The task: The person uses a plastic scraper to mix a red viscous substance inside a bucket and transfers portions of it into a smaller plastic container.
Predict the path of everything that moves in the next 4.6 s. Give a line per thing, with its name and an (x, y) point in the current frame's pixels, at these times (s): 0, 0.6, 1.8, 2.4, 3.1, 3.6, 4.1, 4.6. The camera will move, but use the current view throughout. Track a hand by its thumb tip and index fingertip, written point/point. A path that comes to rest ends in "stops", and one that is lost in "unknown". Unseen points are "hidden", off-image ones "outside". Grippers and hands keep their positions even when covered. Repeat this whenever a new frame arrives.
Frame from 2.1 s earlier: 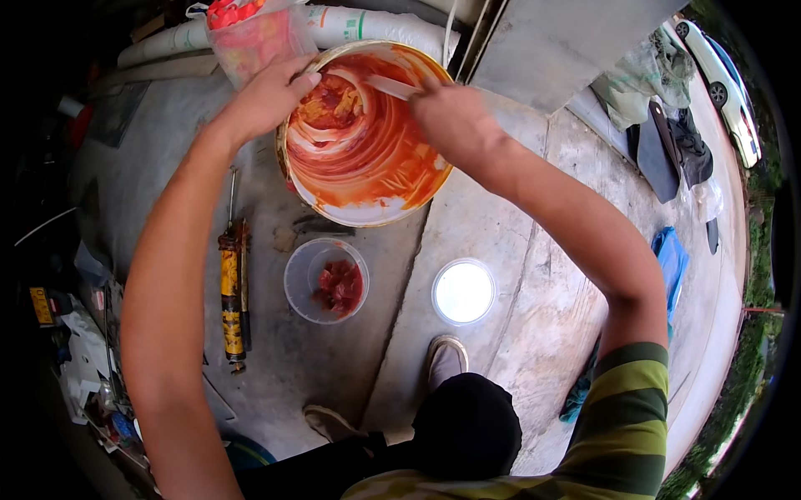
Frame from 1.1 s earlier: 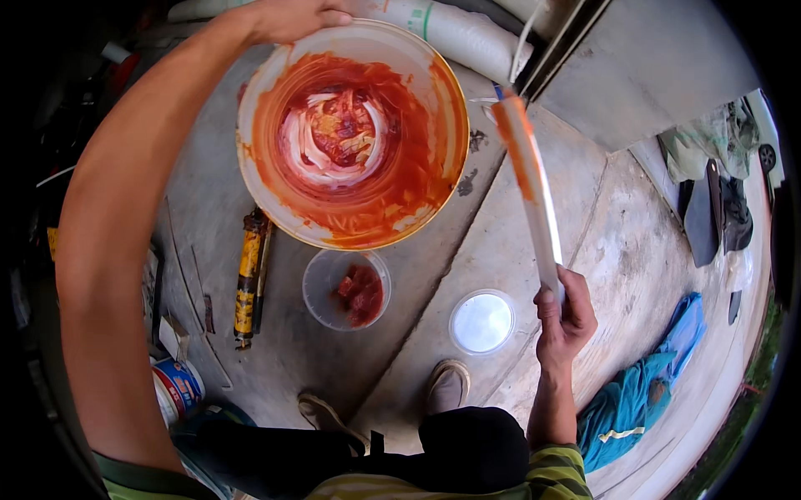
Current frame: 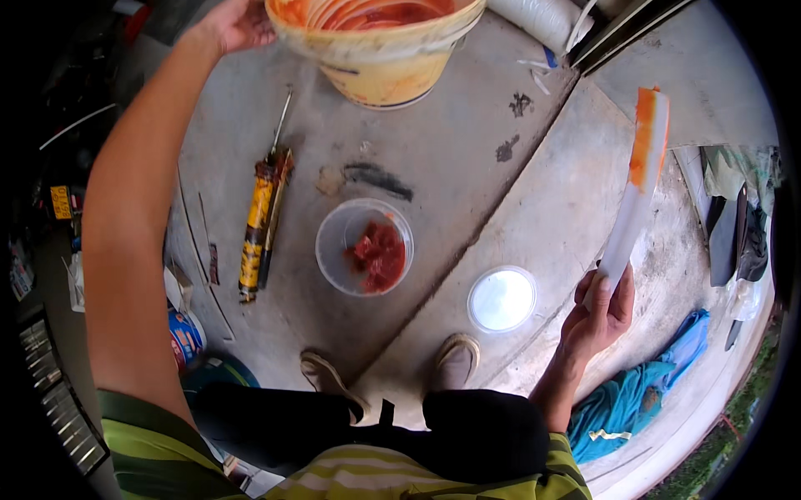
large yellow bucket with red grease: (376, 45) (417, 61) (457, 79) (431, 67) (397, 64) (389, 100) stops
long white plastic scraper: (636, 197) (540, 158) (436, 120) (469, 167) (448, 260) (439, 274) (430, 275) (429, 275)
left hand: outside (335, 9)/(335, 6) (445, 6)/(422, 5) outside/(372, 5) outside (264, 43)/(296, 45) (314, 232)/(321, 231) (330, 235)/(333, 234)
right hand: (607, 275)/(620, 250) (561, 256)/(577, 219) (455, 135)/(454, 126) (516, 227)/(508, 193) (483, 309)/(471, 293) (482, 321)/(476, 299) (485, 305)/(475, 293) (491, 316)/(470, 290)

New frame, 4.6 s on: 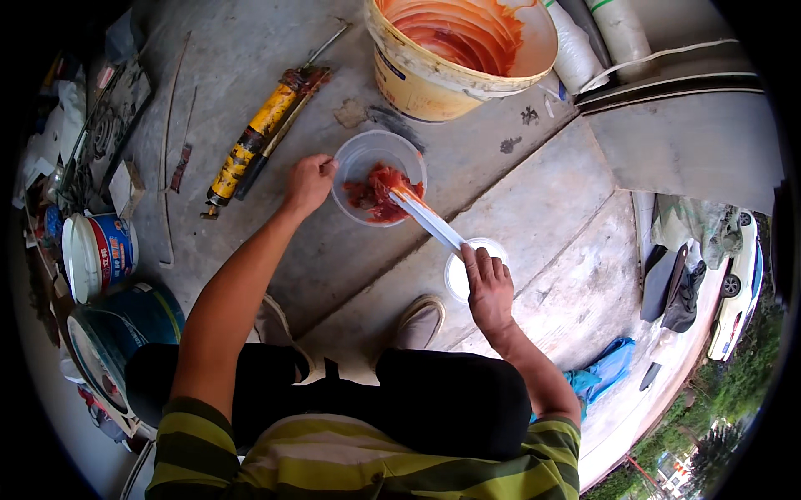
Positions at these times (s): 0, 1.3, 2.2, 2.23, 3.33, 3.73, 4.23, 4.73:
large yellow bucket with red grease: (456, 52) (456, 52) (499, 59) (505, 66) (530, 119) (526, 127) (523, 124) (519, 117)
long white plastic scraper: (429, 220) (484, 244) (601, 141) (588, 142) (506, 125) (499, 121) (462, 106) (520, 132)
left hand: (335, 159)/(333, 161) (334, 159)/(332, 171) outside/(447, 5) (472, 1)/(453, 5) (542, 75)/(527, 51) (530, 80)/(516, 54) (514, 77)/(505, 53) (507, 64)/(500, 45)
right hand: (477, 272)/(470, 240) (524, 286)/(519, 260) (621, 202)/(625, 179) (616, 199)/(619, 178) (520, 147)/(505, 111) (510, 142)/(503, 109) (463, 110)/(464, 106) (536, 152)/(521, 124)

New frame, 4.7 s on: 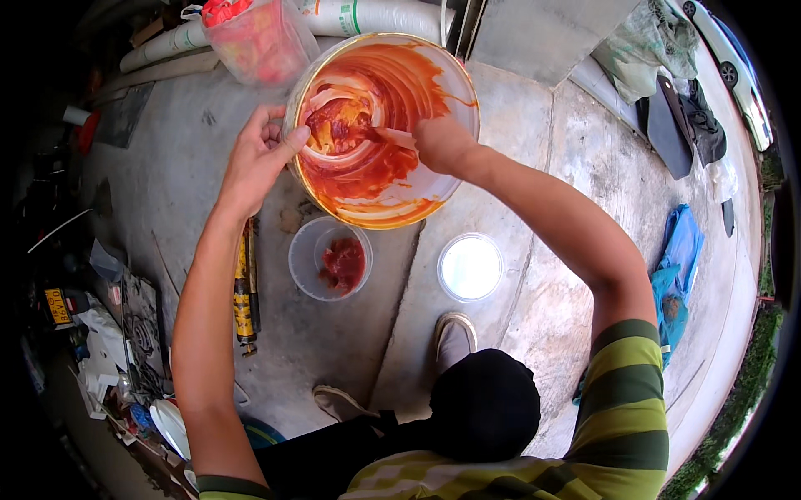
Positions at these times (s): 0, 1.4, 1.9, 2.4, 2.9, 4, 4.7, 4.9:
large yellow bucket with red grease: (382, 130) (317, 109) (300, 127) (301, 135) stops
long white plastic scraper: (398, 137) (410, 181) (402, 176) (402, 253) (376, 260) (376, 260) (388, 249) (410, 246)
left hand: (305, 124)/(299, 109) (230, 112)/(245, 110) (211, 100)/(238, 109) (278, 240)/(288, 248) (302, 263)/(305, 259) stops
right hand: (424, 141)/(396, 129) (468, 208)/(445, 210) (482, 210)/(445, 218) (449, 282)/(436, 259) (434, 267)/(413, 253) (431, 269)/(411, 253) (437, 268)/(425, 250) (456, 261)/(443, 247)

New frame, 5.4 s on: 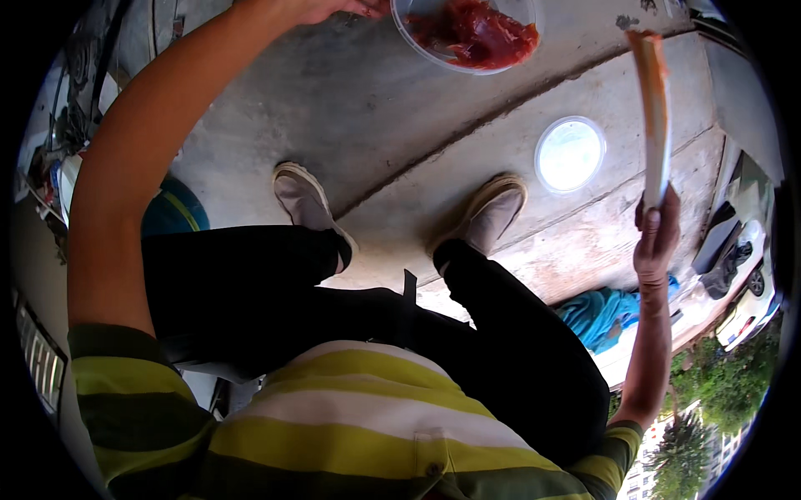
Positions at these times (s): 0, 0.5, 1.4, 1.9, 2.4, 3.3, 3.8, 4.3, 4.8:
long white plastic scraper: (657, 122) (686, 144) (732, 120) (711, 129) (695, 138) hidden (665, 6) outside (689, 45)
small clear plastic container: (467, 27) (449, 54) (469, 7) stops
right hand: (653, 204)/(654, 172) (666, 203)/(668, 171) (687, 178)/(692, 152) (685, 191)/(686, 156) (669, 191)/(670, 163) unknown

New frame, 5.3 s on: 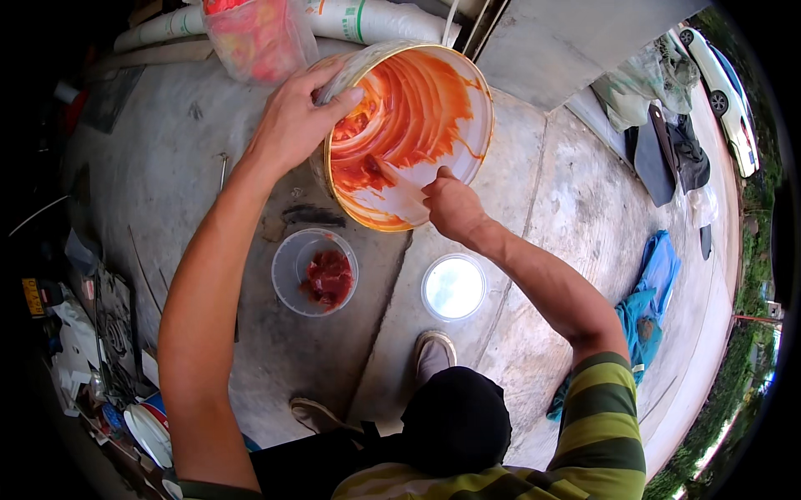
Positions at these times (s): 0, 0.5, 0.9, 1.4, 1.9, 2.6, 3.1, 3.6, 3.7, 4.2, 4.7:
large yellow bucket with red grease: (403, 134) (396, 131) (401, 140) (404, 139) (395, 132) (375, 123) (293, 96) (283, 112) (286, 115) (272, 113) (272, 113)
long white plastic scraper: (403, 185) (411, 158) (441, 172) (400, 210) (443, 130) (387, 191) (414, 158) (376, 258) (371, 269) (365, 274) (356, 279)
left hand: (358, 90)/(348, 63) (334, 93)/(323, 68) (352, 99)/(335, 68) (358, 101)/(335, 72) (338, 92)/(327, 69) (314, 82)/(309, 67) (208, 91)/(224, 92) (194, 94)/(210, 102) (190, 105)/(207, 112) (274, 282)/(287, 282) (282, 280)/(286, 272)
right hand: (434, 199)/(430, 196) (450, 181)/(443, 176) (477, 199)/(470, 196) (430, 221)/(423, 214) (477, 164)/(470, 158) (415, 194)/(412, 187) (471, 193)/(451, 193) (428, 287)/(413, 265) (424, 286)/(404, 267) (418, 286)/(402, 274) (417, 298)/(395, 281)

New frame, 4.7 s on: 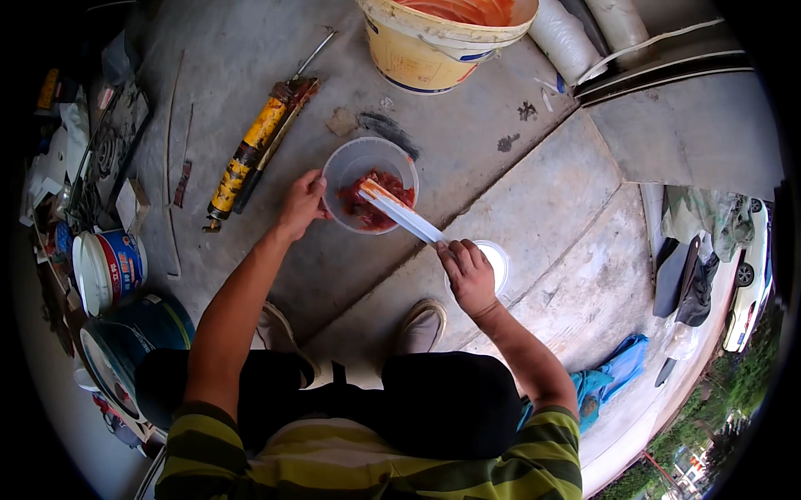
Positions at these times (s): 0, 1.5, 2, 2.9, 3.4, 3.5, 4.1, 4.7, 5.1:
large yellow bucket with red grease: (441, 37) (441, 37) (441, 37) (441, 37) (441, 37) (441, 37) (441, 37) (483, 59) (474, 55)
long white plastic scraper: (404, 215) (408, 160) (495, 74) outside (424, 190) (427, 193) (414, 211) (575, 239) (573, 152)
left hand: (325, 175)/(331, 171) (138, 234)/(138, 216) (133, 293)/(127, 282) (234, 368)/(237, 362) (178, 139)/(186, 121) (190, 128)/(199, 112) outside outside outside/(411, 1)
right hand: (450, 264)/(442, 238) (499, 177)/(472, 157) (550, 129)/(542, 102) (549, 65)/(555, 30) (453, 243)/(448, 219) (453, 247)/(447, 223) (447, 254)/(451, 233) (545, 290)/(564, 278) (575, 207)/(584, 184)

